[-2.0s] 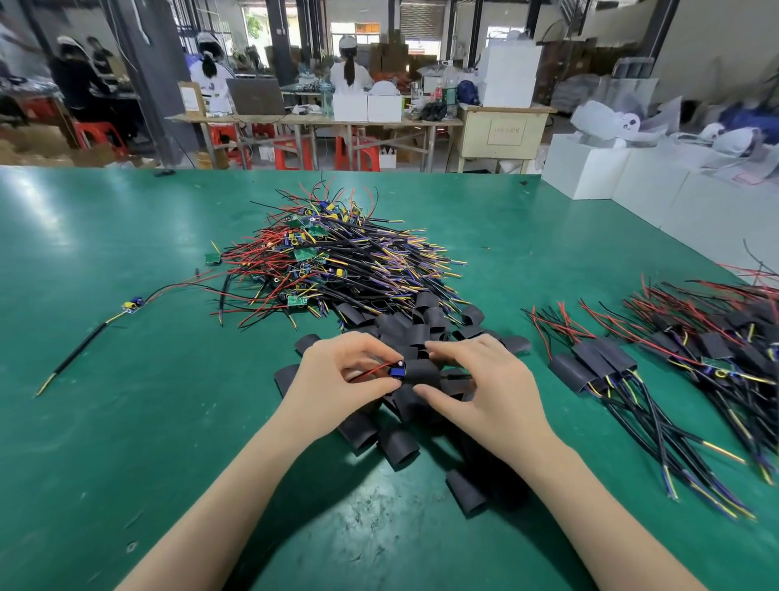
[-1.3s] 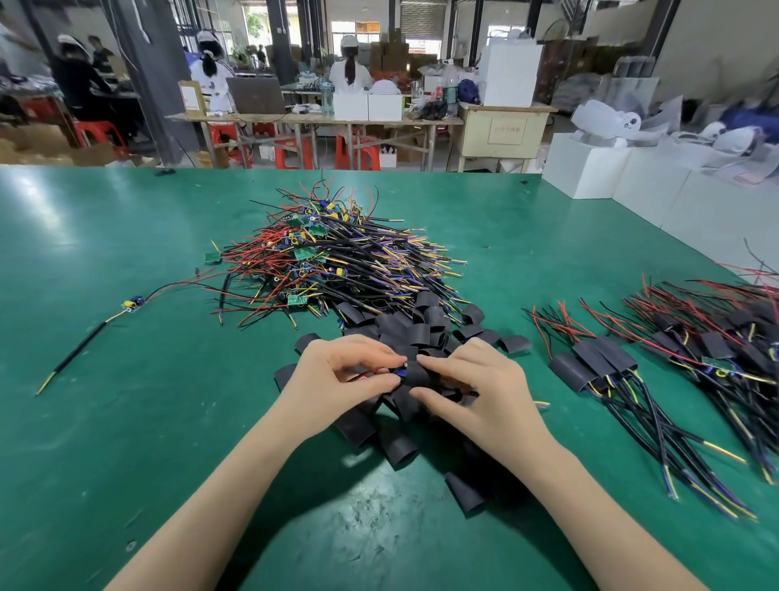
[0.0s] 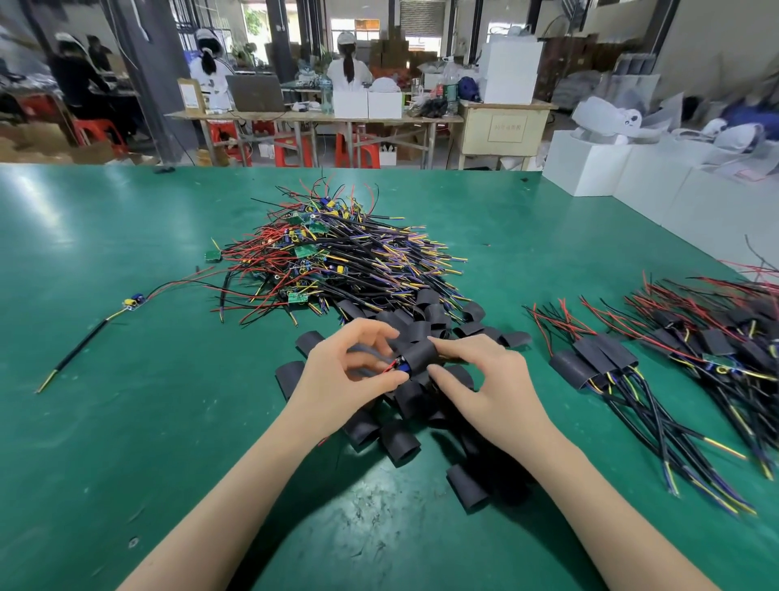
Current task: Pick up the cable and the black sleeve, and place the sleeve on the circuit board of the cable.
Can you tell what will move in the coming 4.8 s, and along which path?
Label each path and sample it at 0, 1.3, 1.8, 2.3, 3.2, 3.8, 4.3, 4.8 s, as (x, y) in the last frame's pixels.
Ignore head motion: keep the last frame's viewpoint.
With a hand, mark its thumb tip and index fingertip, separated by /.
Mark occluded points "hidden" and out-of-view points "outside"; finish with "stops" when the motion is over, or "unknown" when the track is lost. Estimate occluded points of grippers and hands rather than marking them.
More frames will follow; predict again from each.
cable with circuit board: (408, 363) (535, 303) (572, 324) (606, 344) stops
black sleeve: (420, 356) (532, 301) (568, 320) (602, 338) stops
cable with circuit board: hidden hidden hidden hidden (323, 276) (265, 217) (348, 337) (357, 344)
black sleeve: hidden hidden hidden (499, 359) (486, 355) (485, 357) (475, 345) (473, 345)
left hand: (407, 377)/(399, 340) (372, 344)/(377, 315) (361, 342)/(370, 325) (318, 291)/(324, 260) (323, 293)/(321, 280) (270, 218)/(278, 218) (348, 340)/(350, 353) (354, 343)/(358, 354)
right hand: (431, 367)/(428, 342) (525, 313)/(539, 301) (574, 310)/(592, 287) (486, 358)/(492, 355) (475, 358)/(475, 341) (476, 359)/(482, 344) (467, 355)/(472, 334) (461, 357)/(463, 329)

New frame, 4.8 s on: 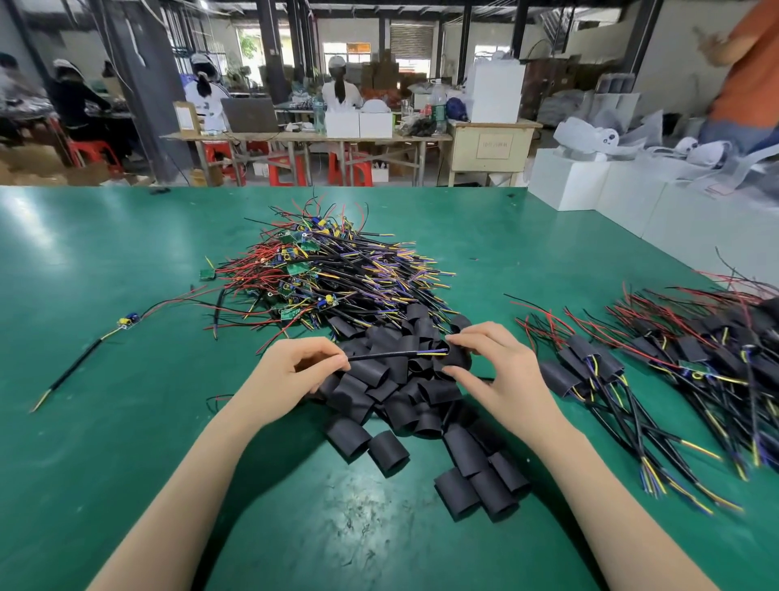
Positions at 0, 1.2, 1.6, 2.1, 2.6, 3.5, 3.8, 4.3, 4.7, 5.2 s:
cable with circuit board: (347, 357) (374, 380) (379, 389) (386, 385) (392, 383) (387, 382) (389, 383) (392, 382) (403, 386) (602, 340)
black sleeve: (458, 356) (407, 376) (417, 380) (416, 381) (411, 385) (406, 384) (409, 386) (408, 382) (407, 386) (600, 338)
left hand: (343, 356)/(348, 367) (383, 385)/(388, 369) (388, 397)/(388, 342) (385, 394)/(389, 379) (386, 390)/(396, 373) (388, 394)/(386, 367) (386, 392)/(386, 377) (383, 391)/(384, 370) (387, 392)/(391, 371) (354, 356)/(365, 349)
right hand: (446, 368)/(448, 341) (408, 392)/(402, 343) (416, 394)/(410, 348) (414, 397)/(417, 367) (412, 401)/(414, 374) (409, 402)/(411, 372) (409, 401)/(409, 370) (406, 398)/(411, 365) (405, 400)/(411, 374) (589, 338)/(612, 339)

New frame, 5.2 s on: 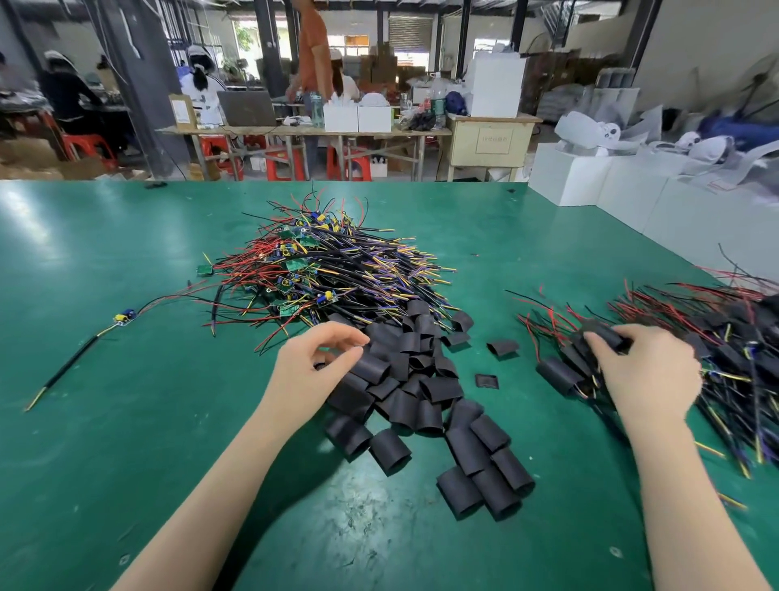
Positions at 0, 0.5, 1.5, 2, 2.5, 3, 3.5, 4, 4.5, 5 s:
cable with circuit board: hidden hidden hidden hidden hidden hidden (303, 251) (299, 256) (315, 279) (360, 373)
black sleeve: hidden hidden hidden hidden hidden hidden hidden (480, 371) (471, 376) (455, 379)
left hand: (354, 353)/(366, 346) (352, 354)/(364, 348) (315, 311)/(315, 285) (312, 294)/(315, 272) (335, 308)/(327, 257) (320, 302)/(322, 265) (300, 278)/(298, 243) (295, 258)/(295, 255) (322, 279)/(338, 263) (368, 378)/(369, 379)
right hand: (593, 335)/(615, 336) (551, 324)/(576, 309) (435, 378)/(430, 367) (455, 429)/(473, 406) (453, 407)/(464, 388) (412, 420)/(411, 419) (460, 361)/(456, 362) (458, 363)/(456, 368) (454, 372)/(451, 371) (435, 388)/(458, 375)

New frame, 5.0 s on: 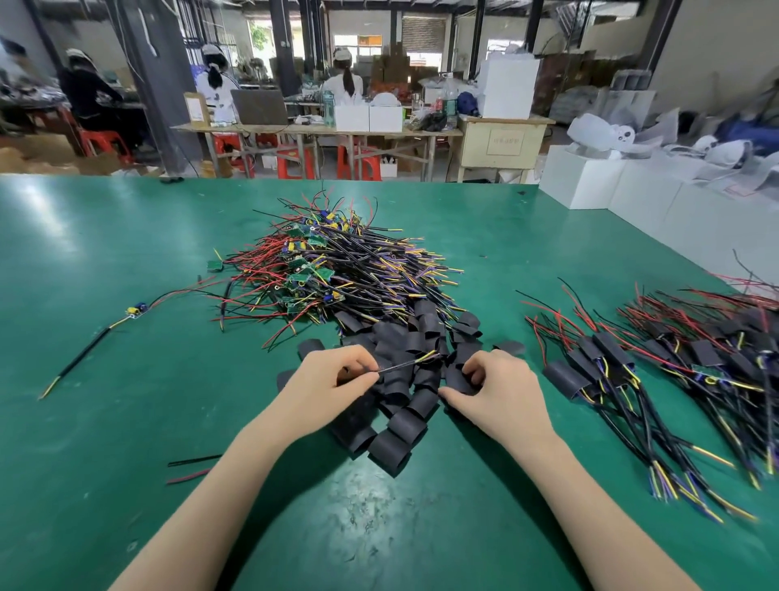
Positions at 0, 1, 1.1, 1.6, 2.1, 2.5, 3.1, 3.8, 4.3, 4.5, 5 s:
cable with circuit board: (365, 372) (365, 370) (364, 369) (362, 370) (368, 374) (372, 386) (343, 388) (388, 372) (391, 372) (391, 371) (400, 376)
black sleeve: (460, 380) (461, 378) (461, 377) (461, 366) (451, 365) (426, 381) (436, 370) (422, 372) stops
left hand: (373, 377)/(374, 377) (368, 372)/(371, 375) (368, 371)/(371, 375) (364, 369)/(369, 373) (372, 375)/(379, 376) (395, 391)/(402, 350) (352, 403)/(344, 386) (391, 387)/(397, 362) (392, 388)/(394, 364) (393, 388)/(395, 364) (396, 380)/(402, 371)
right hand: (439, 389)/(463, 377) (448, 381)/(468, 372) (447, 381)/(469, 373) (457, 381)/(460, 359) (445, 379)/(443, 355) (425, 396)/(422, 367) (437, 388)/(437, 359) (425, 384)/(423, 354) (424, 391)/(420, 359) (425, 389)/(420, 358) (432, 383)/(424, 357)

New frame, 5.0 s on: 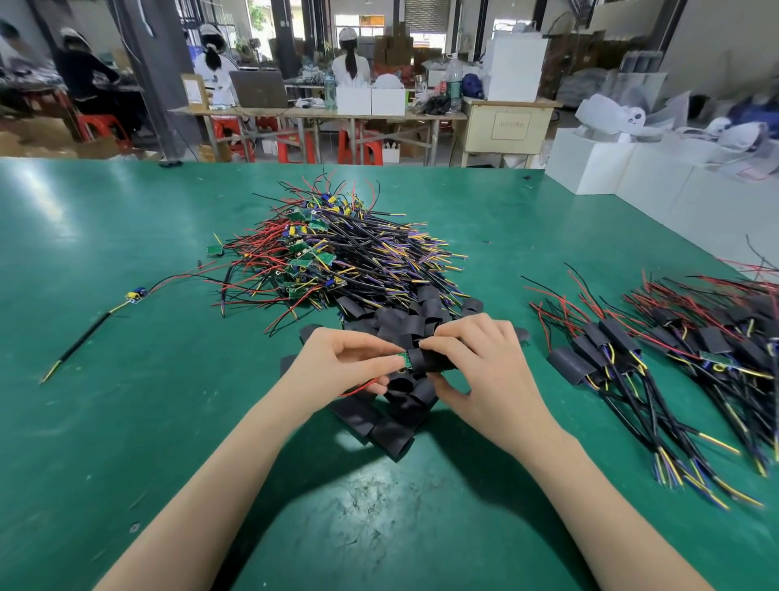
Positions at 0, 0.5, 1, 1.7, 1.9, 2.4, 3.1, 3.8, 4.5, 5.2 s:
cable with circuit board: (403, 361) (400, 357) (415, 363) (580, 330) (581, 341) stops
black sleeve: (431, 359) (431, 362) (426, 365) (578, 328) (578, 339) stops
cable with circuit board: hidden hidden hidden hidden hidden (321, 285) (295, 275) (289, 321) (346, 346) (367, 368)
black sleeve: hidden hidden hidden (506, 427) (506, 427) (507, 432) (495, 395) (486, 402) (491, 355) (463, 361)
left hand: (399, 365)/(405, 356) (397, 371)/(404, 345) (394, 369)/(396, 342) (365, 331)/(372, 320) (370, 334)/(377, 324) (318, 300)/(322, 275) (295, 282)/(294, 270) (303, 319)/(304, 324) (350, 347)/(351, 362) (375, 368)/(372, 382)
right hand: (435, 368)/(427, 343) (427, 377)/(425, 345) (424, 379)/(421, 346) (578, 340)/(586, 325) (574, 351)/(592, 339) (483, 420)/(525, 401) (461, 398)/(482, 381) (477, 423)/(473, 398) (484, 371)/(480, 358) (463, 384)/(458, 357)

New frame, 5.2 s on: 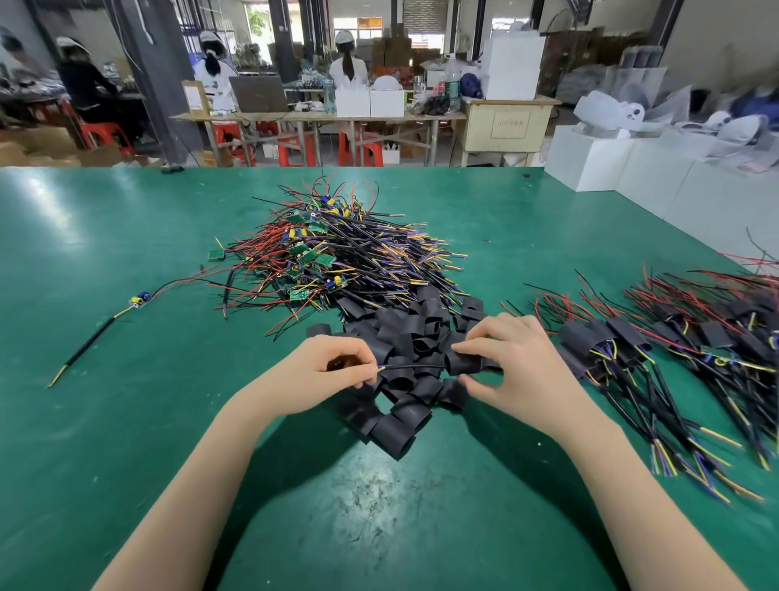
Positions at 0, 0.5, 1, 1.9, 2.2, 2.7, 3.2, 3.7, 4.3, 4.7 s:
cable with circuit board: (368, 368) (406, 373) (409, 364) (405, 365) (404, 370) (407, 364) (405, 359) (412, 367) (415, 379) (415, 370)
black sleeve: (464, 359) (443, 367) (441, 366) (433, 370) (429, 375) (432, 370) (428, 366) (429, 372) (429, 384) (425, 369)
left hand: (375, 367)/(373, 382) (398, 390)/(408, 350) (400, 374)/(406, 353) (396, 377)/(404, 355) (394, 379)/(404, 358) (400, 376)/(398, 355) (399, 372)/(392, 357) (402, 379)/(401, 367) (405, 387)/(405, 381) (400, 375)/(400, 368)
right hand: (463, 382)/(458, 355) (438, 384)/(437, 360) (433, 384)/(432, 357) (428, 384)/(424, 360) (420, 388)/(419, 363) (425, 384)/(424, 356) (422, 387)/(420, 361) (421, 384)/(422, 372) (417, 408)/(424, 377) (411, 389)/(425, 344)

